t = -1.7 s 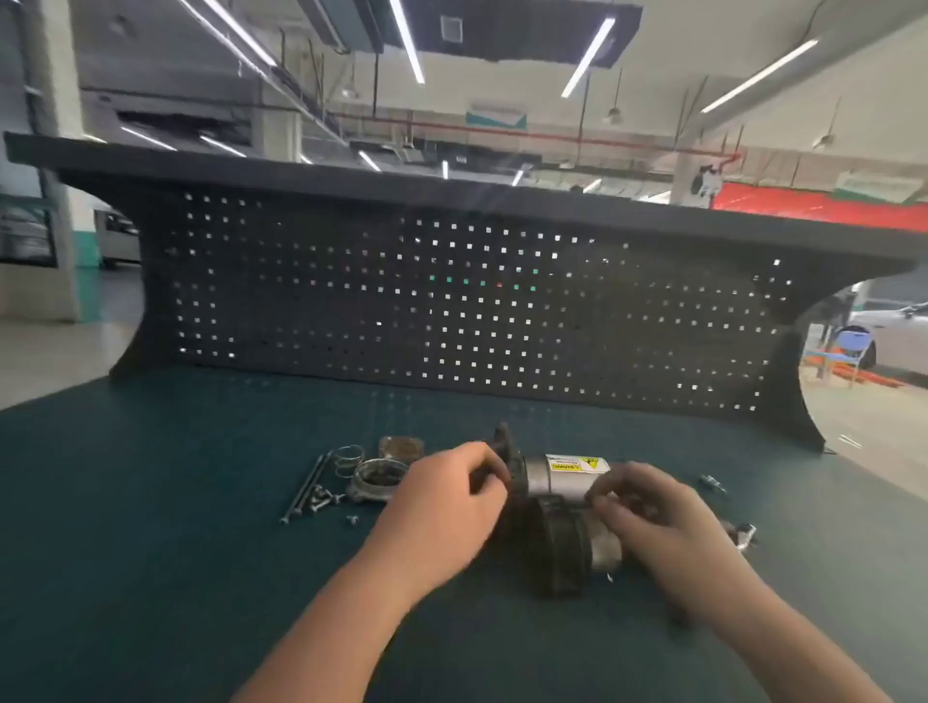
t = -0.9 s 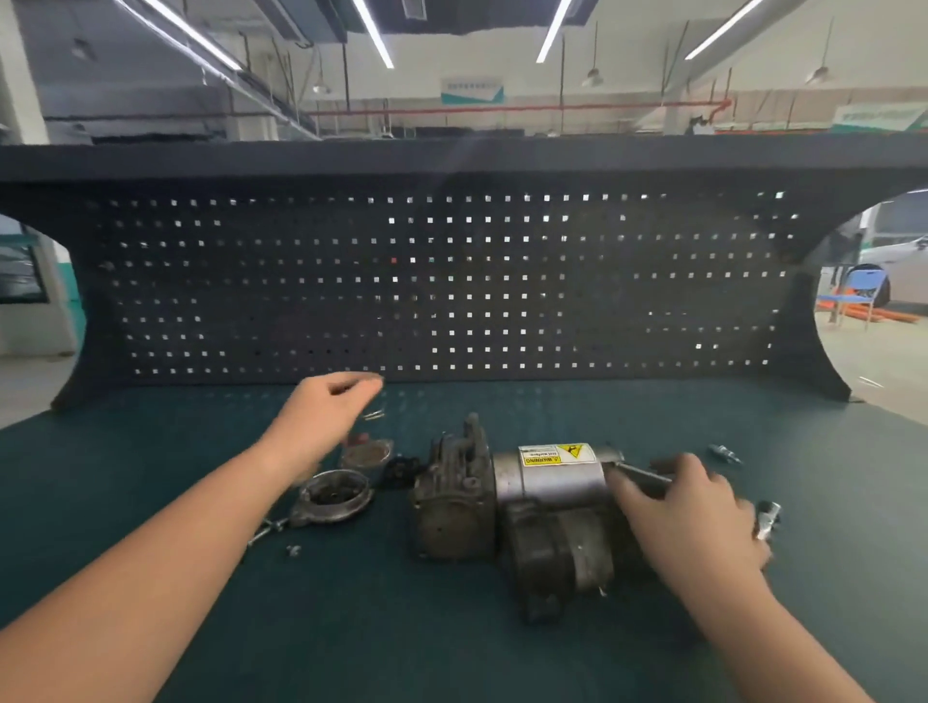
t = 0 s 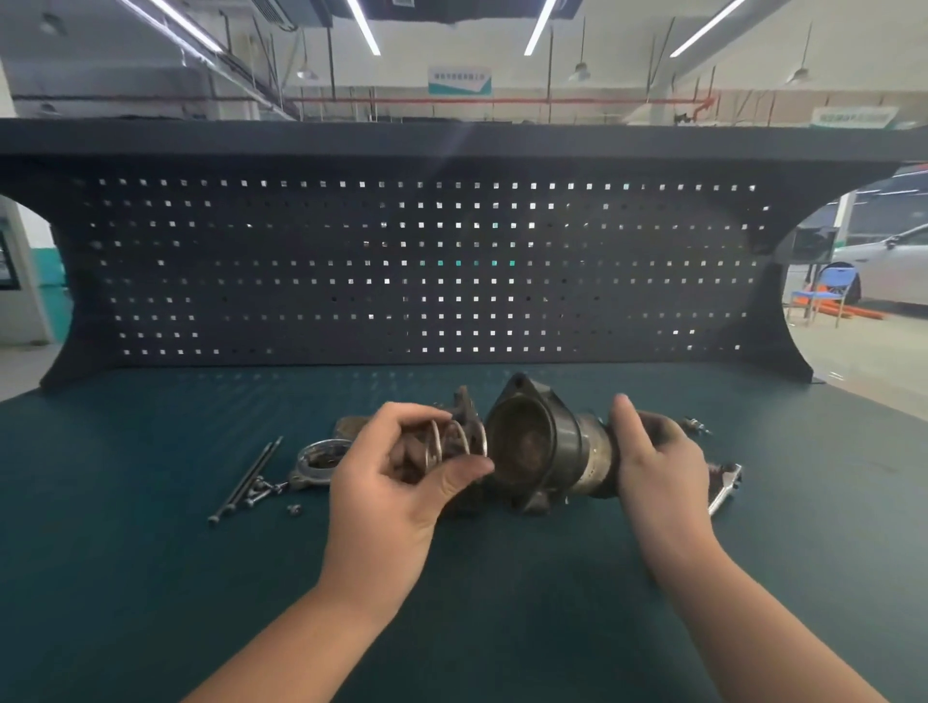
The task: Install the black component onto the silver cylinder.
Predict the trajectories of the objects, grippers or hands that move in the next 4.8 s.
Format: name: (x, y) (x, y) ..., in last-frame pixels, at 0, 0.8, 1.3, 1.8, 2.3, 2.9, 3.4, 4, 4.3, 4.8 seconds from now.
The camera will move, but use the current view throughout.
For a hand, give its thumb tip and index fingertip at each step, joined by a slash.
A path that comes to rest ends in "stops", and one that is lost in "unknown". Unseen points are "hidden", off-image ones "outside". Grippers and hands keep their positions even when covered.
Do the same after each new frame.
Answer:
black plastic cylindrical component: (573, 451) (520, 479) (595, 483) (680, 442) (733, 432) (743, 427) (705, 397) (737, 390) (719, 384) (650, 326)
silver cylinder with warning label and cast base: (486, 457) (486, 457) (486, 457) (506, 457) (534, 466) (544, 492) (550, 497) (582, 523) (561, 513) (550, 512)
metal coil spring: (455, 446) (451, 434) (597, 394) (771, 360) (874, 359) (880, 355) (765, 351) (802, 341) (783, 347) (642, 294)
left hand: (493, 453)/(458, 425) (496, 467)/(451, 388) (608, 474)/(596, 362) (494, 400)/(436, 403) (500, 404)/(448, 365) (500, 393)/(459, 358) (503, 386)/(500, 388) (563, 519)/(539, 446) (516, 438)/(507, 401) (495, 370)/(509, 396)
right hand: (620, 395)/(606, 429) (570, 441)/(567, 477) (551, 442)/(564, 380) (704, 371)/(719, 407) (797, 359)/(795, 390) (779, 360)/(791, 403) (664, 368)/(702, 402) (695, 351)/(720, 392) (678, 358)/(709, 403) (593, 355)/(631, 337)

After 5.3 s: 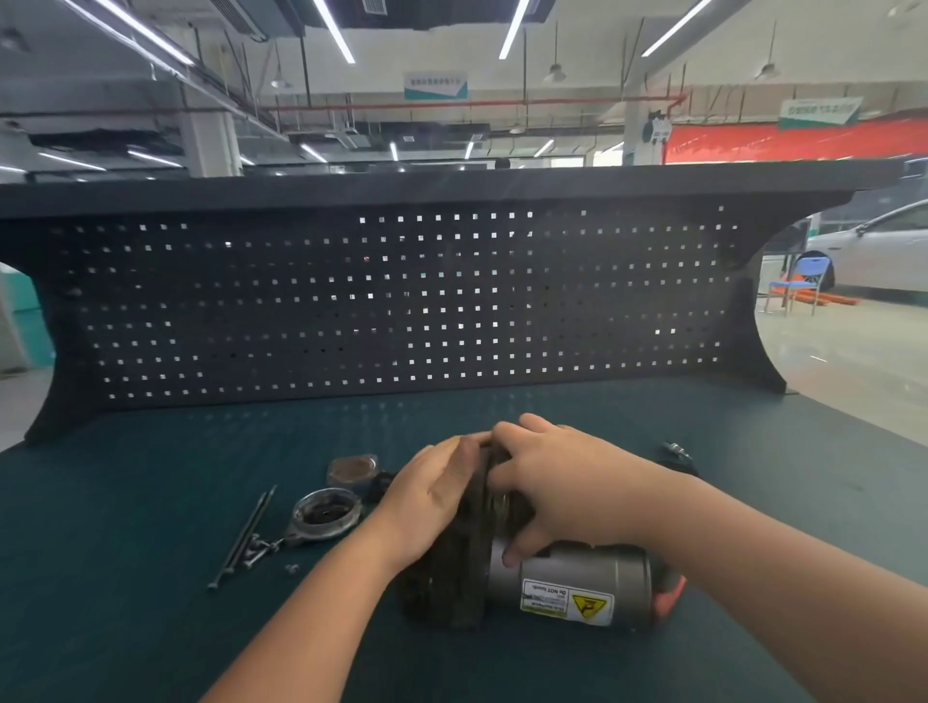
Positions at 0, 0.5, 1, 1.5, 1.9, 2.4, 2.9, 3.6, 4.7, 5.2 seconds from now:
black plastic cylindrical component: (544, 500) (559, 492) (561, 503) (565, 501) (572, 500) (542, 492) (460, 453) (388, 479) (474, 541) (533, 544)
silver cylinder with warning label and cast base: (529, 580) (529, 579) (537, 581) (535, 581) (532, 580) (505, 579) (458, 541) (426, 545) (405, 532) (461, 542)
left hand: (486, 435)/(520, 435) (522, 507)/(512, 444) (490, 477)/(506, 414) (513, 501)/(527, 431) (516, 509)/(516, 435) (495, 521)/(485, 438) (438, 517)/(387, 430) (414, 569)/(331, 507) (426, 368)/(477, 385) (435, 404)/(461, 420)
right hand: (496, 559)/(494, 500) (510, 556)/(507, 449) (478, 544)/(466, 411) (459, 527)/(464, 333) (672, 512)/(638, 540) (628, 440)/(578, 510) (521, 370)/(549, 423) (354, 421)/(440, 338) (474, 470)/(461, 393) (568, 479)/(530, 402)

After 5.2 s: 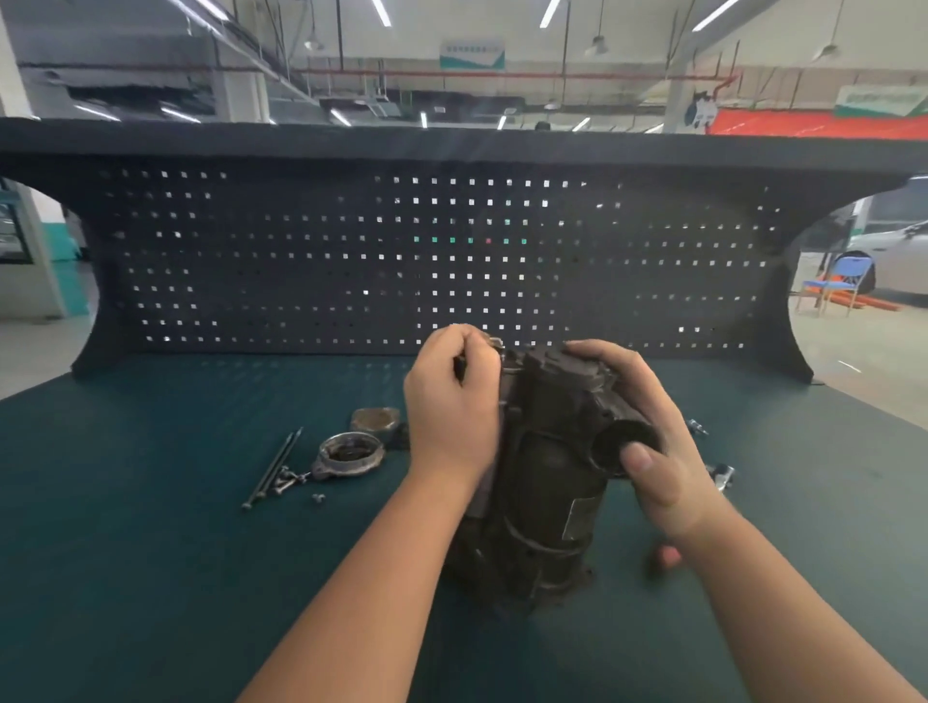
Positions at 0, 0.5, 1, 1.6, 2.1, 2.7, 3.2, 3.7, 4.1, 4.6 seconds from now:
black plastic cylindrical component: (558, 471) (578, 445) (557, 433) (548, 433) (549, 431) (552, 429) (540, 440) (533, 445) (531, 441) (534, 437)
silver cylinder with warning label and cast base: (490, 464) (505, 449) (495, 448) (490, 439) (480, 444) (479, 440) (468, 452) (463, 454) (465, 444) (470, 442)
left hand: (473, 337)/(492, 362) (480, 334)/(483, 373) (511, 326)/(475, 350) (475, 324)/(471, 365) (459, 322)/(464, 352) (460, 322)/(461, 359) (461, 323)/(460, 360) (457, 320)/(462, 355) (450, 320)/(465, 348) (423, 325)/(464, 340)
right hand: (601, 405)/(563, 346) (555, 438)/(612, 359) (542, 433)/(593, 328) (528, 438)/(547, 379) (522, 439)/(555, 376) (534, 422)/(565, 367) (512, 452)/(553, 367) (505, 452)/(543, 401) (505, 456)/(533, 397) (507, 454)/(527, 396)

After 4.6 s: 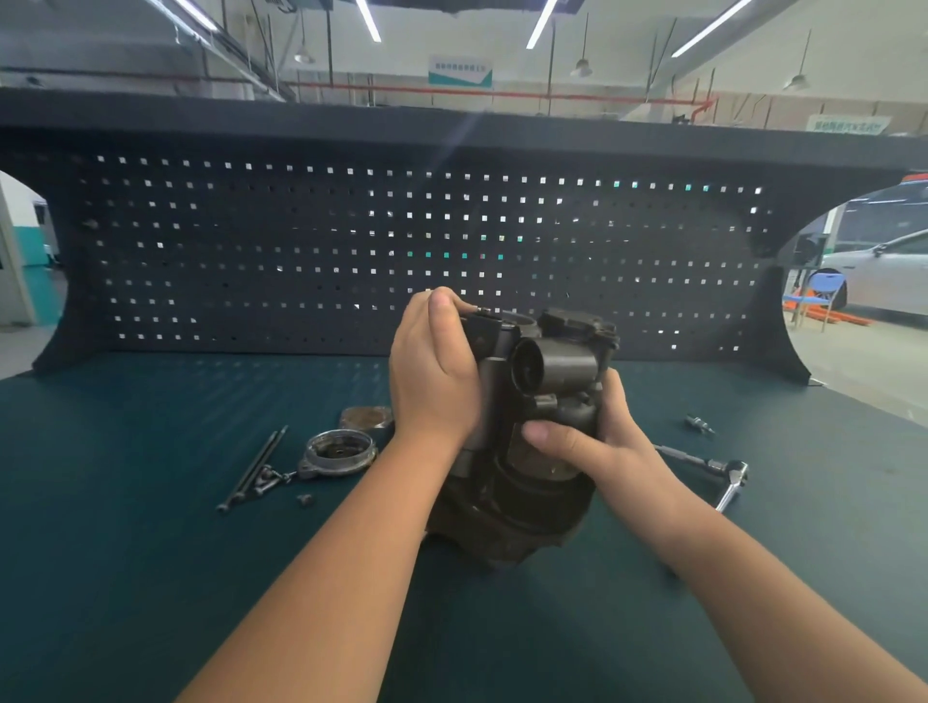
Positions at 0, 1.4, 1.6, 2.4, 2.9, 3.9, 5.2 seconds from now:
black plastic cylindrical component: (551, 420) (464, 417) (453, 417) (439, 394) (440, 396) (469, 387) (472, 372)
silver cylinder with warning label and cast base: (478, 428) hidden (501, 446) (515, 432) (517, 435) (531, 408) (538, 393)
right hand: (523, 437)/(540, 378) (447, 384)/(472, 318) (427, 375)/(459, 313) (423, 348)/(455, 316) (420, 346)/(467, 320) (488, 294)/(459, 301) (501, 294)/(465, 295)

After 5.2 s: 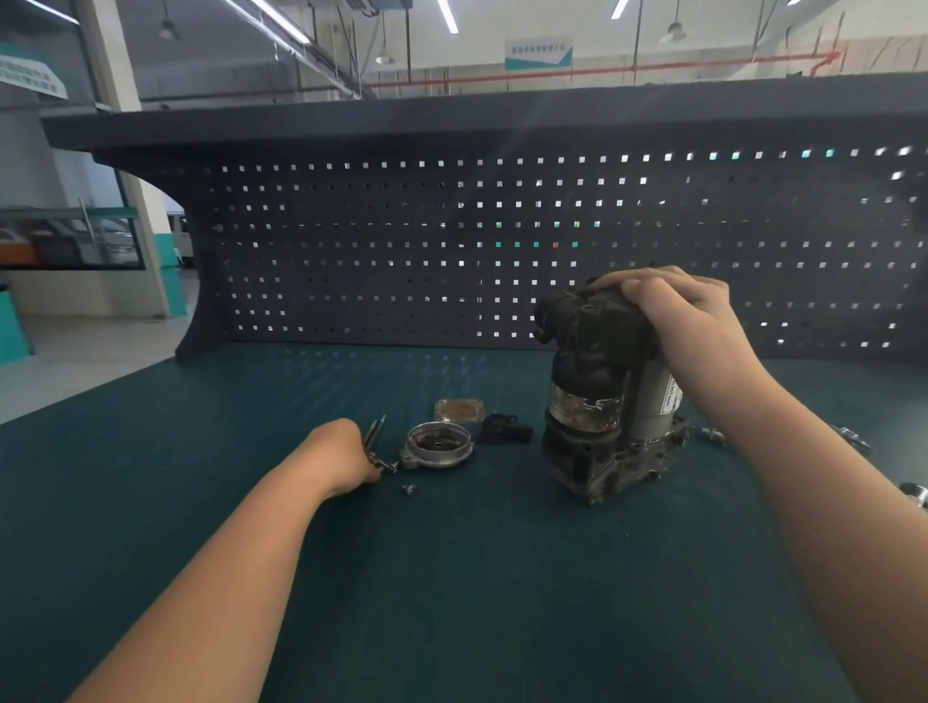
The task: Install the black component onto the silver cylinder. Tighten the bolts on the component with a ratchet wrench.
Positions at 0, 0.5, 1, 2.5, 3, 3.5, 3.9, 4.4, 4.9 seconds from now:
black plastic cylindrical component: (592, 370) (594, 373) (595, 383) (615, 380) (616, 382) (615, 373) (619, 378) (629, 381) (634, 383)
silver cylinder with warning label and cast base: (652, 406) (652, 406) (652, 406) (652, 406) (652, 406) (652, 406) (675, 372) (684, 373) (700, 372)
steel bolt: hidden (503, 377) (581, 433) hidden hidden hidden hidden hidden hidden
red-handled ratchet wrench with extension: (915, 494) (915, 494) (915, 494) (888, 504) outside outside (853, 274) (889, 261) outside
left hand: (378, 475)/(357, 473) (487, 348)/(498, 358) (584, 409)/(558, 423) (655, 293)/(683, 278) (658, 281)/(687, 272) (651, 276)/(676, 266) (666, 286)/(700, 273) (690, 291)/(703, 280) (666, 279)/(709, 282)
right hand: (629, 284)/(586, 285) (628, 281)/(584, 283) (638, 286)/(590, 288) (870, 497)/(871, 476) outside (833, 254)/(809, 297) (735, 252)/(745, 295) (770, 226)/(767, 276) outside

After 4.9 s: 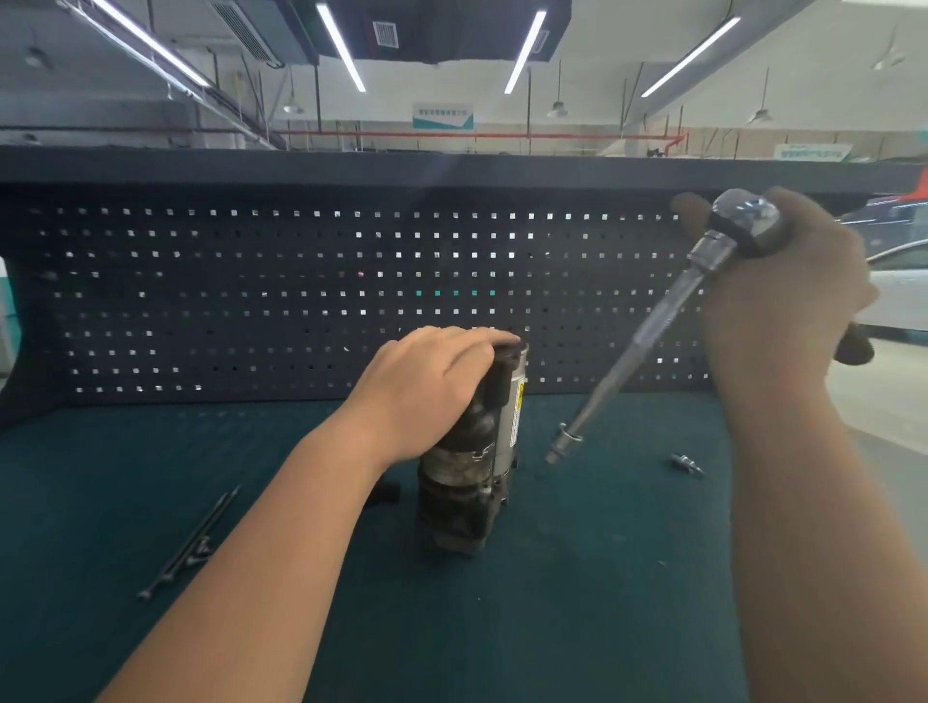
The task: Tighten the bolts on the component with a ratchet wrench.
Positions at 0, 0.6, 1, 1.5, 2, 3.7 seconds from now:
red-handled ratchet wrench with extension: (754, 232) (673, 248) (671, 256) (624, 240) (556, 215) (600, 216)
left hand: (482, 336)/(524, 337) (494, 341)/(531, 338) (492, 355)/(535, 351) (585, 387)/(552, 394) (520, 345)/(534, 371) (541, 377)/(522, 370)
right hand: (693, 192)/(718, 258) (648, 227)/(658, 276) (646, 235)/(659, 289) (640, 259)/(630, 219) (577, 241)/(560, 200) (611, 210)/(598, 218)

